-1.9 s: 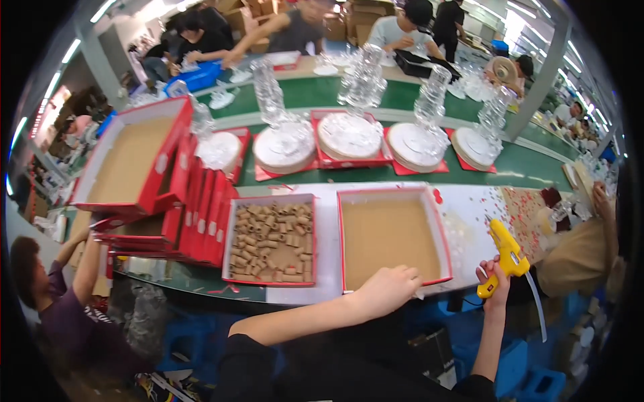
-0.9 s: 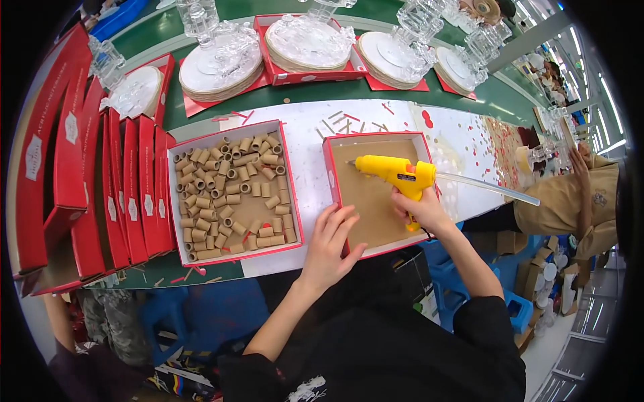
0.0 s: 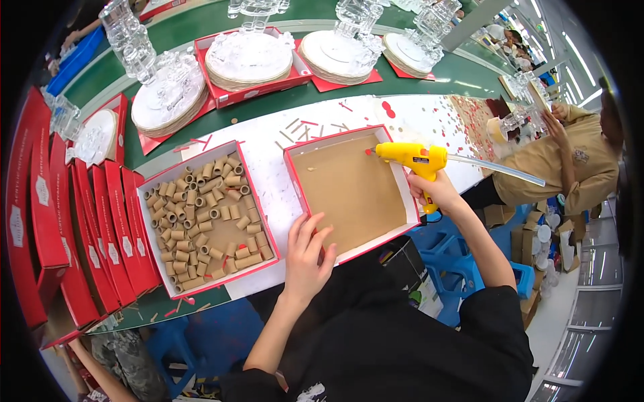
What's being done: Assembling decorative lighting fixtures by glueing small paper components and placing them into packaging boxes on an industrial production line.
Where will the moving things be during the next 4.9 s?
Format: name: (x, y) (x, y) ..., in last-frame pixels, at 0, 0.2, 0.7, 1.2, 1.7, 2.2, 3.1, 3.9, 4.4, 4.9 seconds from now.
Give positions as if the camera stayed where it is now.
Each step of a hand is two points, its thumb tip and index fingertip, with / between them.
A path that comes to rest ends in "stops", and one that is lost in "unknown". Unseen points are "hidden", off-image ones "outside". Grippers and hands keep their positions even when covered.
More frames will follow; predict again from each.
yellow hot glue gun: (416, 159) (417, 159) (420, 162) (455, 172) (439, 213) (479, 217) (460, 271) (446, 253) (406, 204) (410, 184)
small red paper dot: (368, 152) (368, 152) (370, 154) (404, 151) (421, 182) (420, 183) (390, 247) (313, 188) (277, 161) (277, 161)
left hand: (331, 246)/(330, 231) (332, 245)/(331, 231) (331, 244)/(330, 231) (330, 245)/(330, 232) (327, 244)/(327, 231) (338, 246)/(340, 236) (379, 246)/(381, 239) (260, 160)/(258, 158) (311, 235)/(311, 226) (324, 245)/(325, 230)
right hand: (409, 177)/(413, 179) (410, 177)/(415, 179) (413, 180)/(416, 182) (446, 194)/(442, 179) (457, 223)/(451, 211) (467, 234)/(459, 226) (455, 270)/(452, 256) (442, 263)/(437, 245) (406, 227)/(404, 215) (408, 205)/(408, 196)

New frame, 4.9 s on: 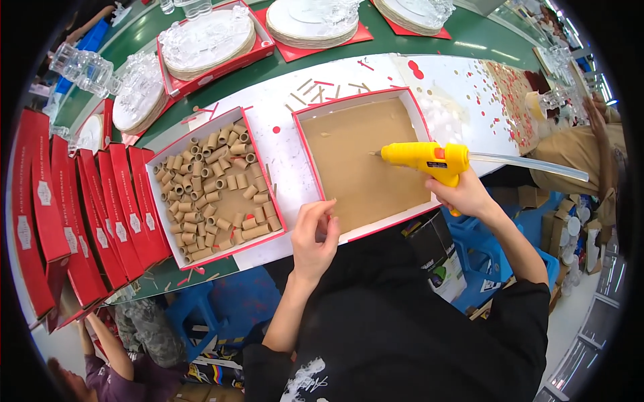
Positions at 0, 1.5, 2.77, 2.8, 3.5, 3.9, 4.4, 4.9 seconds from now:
yellow hot glue gun: (433, 160) (464, 196) (479, 118) stops
clear acrylic nutcracker on round base: (126, 85) (126, 85) (126, 85) (126, 85) (103, 69) hidden hidden (586, 166)
left hand: (332, 219)/(332, 203) (331, 215)/(332, 203) (142, 64)/(116, 66) (118, 64)/(91, 78) (90, 70)/(74, 80) unknown
right hand: (429, 183)/(431, 172) (464, 222)/(460, 212) (487, 142)/(480, 149) (485, 143)/(478, 150) (478, 157)/(474, 167) (474, 153)/(471, 161) (475, 149)/(472, 156) (476, 144)/(473, 148)

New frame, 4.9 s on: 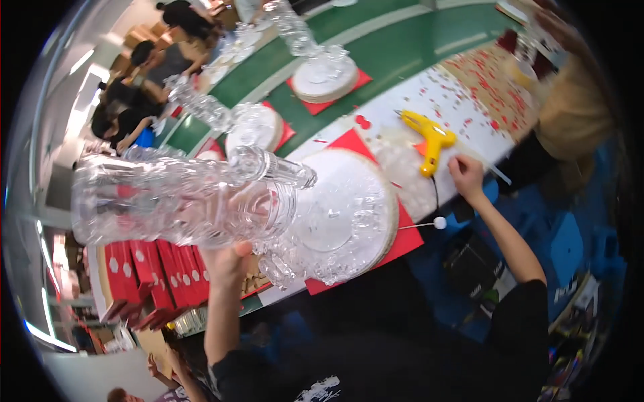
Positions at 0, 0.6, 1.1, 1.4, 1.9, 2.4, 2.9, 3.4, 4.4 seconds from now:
red box tray with brown bottom: (338, 216) (338, 216) (338, 216) (338, 216) (338, 216) (338, 216) (356, 212) (357, 207) (372, 190)
clear acrylic nutcracker on round base: (272, 206) (292, 204) (311, 219) (337, 197) (373, 168) (371, 167) (381, 198) (383, 193) (382, 143)
left hand: (242, 251)/(209, 185) (277, 222)/(254, 184) (305, 235)/(284, 200) (315, 215)/(295, 182) (347, 180)/(322, 146) (334, 186)/(312, 150) (348, 215)/(325, 173) (348, 198)/(330, 162) (344, 176)/(335, 163)
right hand: (452, 159)/(454, 165) (454, 162)/(454, 166) (456, 163)/(456, 168) (458, 163)/(458, 168) (461, 158)/(462, 166) (450, 181)/(445, 175) (430, 207)/(421, 191) (421, 207)/(415, 185) (343, 170)/(333, 155)

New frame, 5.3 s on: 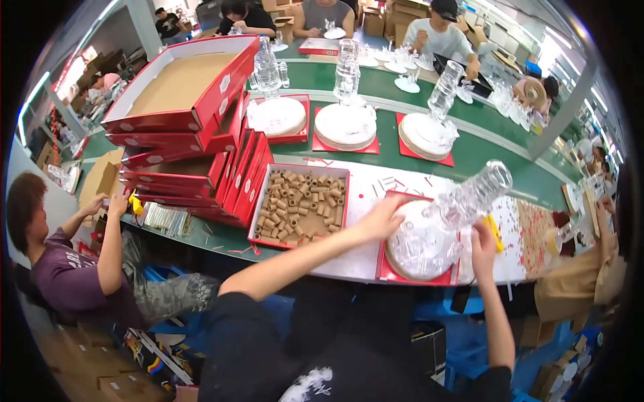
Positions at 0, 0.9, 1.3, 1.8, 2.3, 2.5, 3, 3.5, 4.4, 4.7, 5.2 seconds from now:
yellow hot glue gun: (493, 231) (493, 231) (493, 231) (493, 231) (493, 231) (493, 231) (504, 237) (503, 229) (470, 255) (458, 262) (457, 259)
red box tray with brown bottom: (420, 239) (429, 245) (417, 250) (391, 239) (413, 202) (404, 210) stops
clear acrylic nutcracker on round base: (443, 221) (452, 226) (465, 266) (460, 248) (442, 181) (422, 177) stops
small brown cardboard tube: hidden hidden hidden hidden hidden hidden (317, 203) (374, 243) (381, 239) (385, 242) (387, 245)
left hand: (394, 217)/(396, 202) (386, 289)/(398, 273) (364, 269)/(368, 259) (361, 247)/(379, 241) (339, 260)/(340, 237) (318, 232)/(318, 210) (321, 207)/(319, 199) (373, 239)/(374, 238) (378, 245)/(377, 233) (381, 246)/(381, 234) (384, 252)/(385, 236)
right hand: (461, 234)/(462, 223) (487, 231)/(501, 193) (497, 302)/(554, 234) (543, 232)/(543, 202) (474, 178)/(498, 129) (464, 180)/(474, 146) (498, 252)/(503, 261) (497, 238)/(494, 253) (468, 287)/(459, 253) (462, 290)/(451, 258) (458, 287)/(449, 257)

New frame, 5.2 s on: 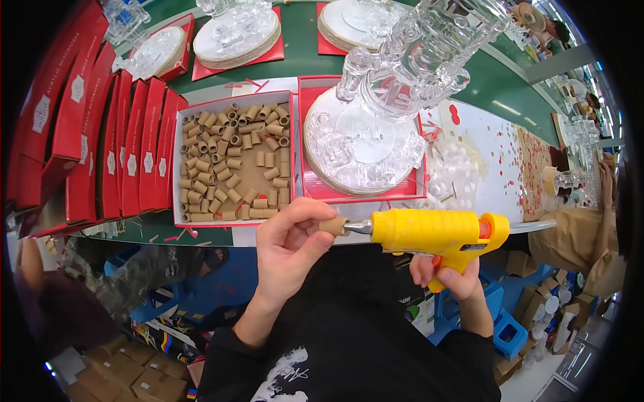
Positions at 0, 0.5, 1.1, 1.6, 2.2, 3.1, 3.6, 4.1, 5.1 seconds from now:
yellow hot glue gun: (441, 236) (443, 231) (448, 225) (467, 175) (479, 186) (479, 186) (479, 186) (479, 186) (473, 190)
small brown cardboard tube: (335, 226) (333, 226) (323, 220) (359, 213) (440, 229) (436, 220) (434, 215) (420, 214) (417, 213)
left hand: (332, 238)/(330, 212) (331, 239)/(323, 210) (325, 231)/(317, 207) (354, 227)/(358, 204) (440, 246)/(444, 224) (413, 208)/(421, 201) (407, 218)/(416, 204) stops
right hand: (441, 275)/(428, 224) (442, 270)/(430, 225) (443, 263)/(440, 221) (478, 183)/(473, 187) (438, 224)/(426, 208) (456, 221)/(454, 210) (435, 223)/(440, 209) (424, 223)/(428, 211) (471, 212)/(475, 209)

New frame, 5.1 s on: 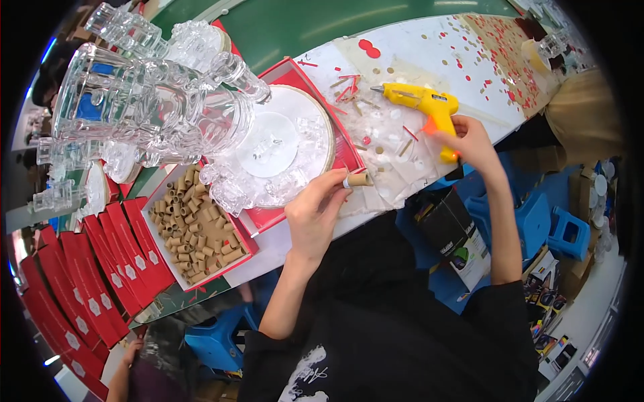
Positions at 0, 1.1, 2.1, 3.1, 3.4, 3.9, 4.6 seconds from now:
yellow hot glue gun: (430, 107) (444, 176) (443, 180) (449, 117) (445, 116) (452, 120) (452, 115)
red box tray with brown bottom: (282, 147) (282, 147) (282, 147) (282, 147) (282, 147) (282, 147) (259, 21)
clear acrylic nutcracker on round base: (221, 126) (221, 126) (221, 126) (221, 126) (221, 126) (221, 126) outside
left hand: (347, 191)/(343, 172) (338, 186)/(334, 169) (338, 184)/(334, 169) (335, 177)/(332, 175) (331, 180)/(335, 173) (320, 167)/(300, 147) outside
right hand: (438, 134)/(445, 125) (446, 213)/(436, 197) (440, 216)/(433, 188) (444, 143)/(436, 135) (440, 146)/(433, 136) (443, 147)/(436, 128) (445, 140)/(440, 121)

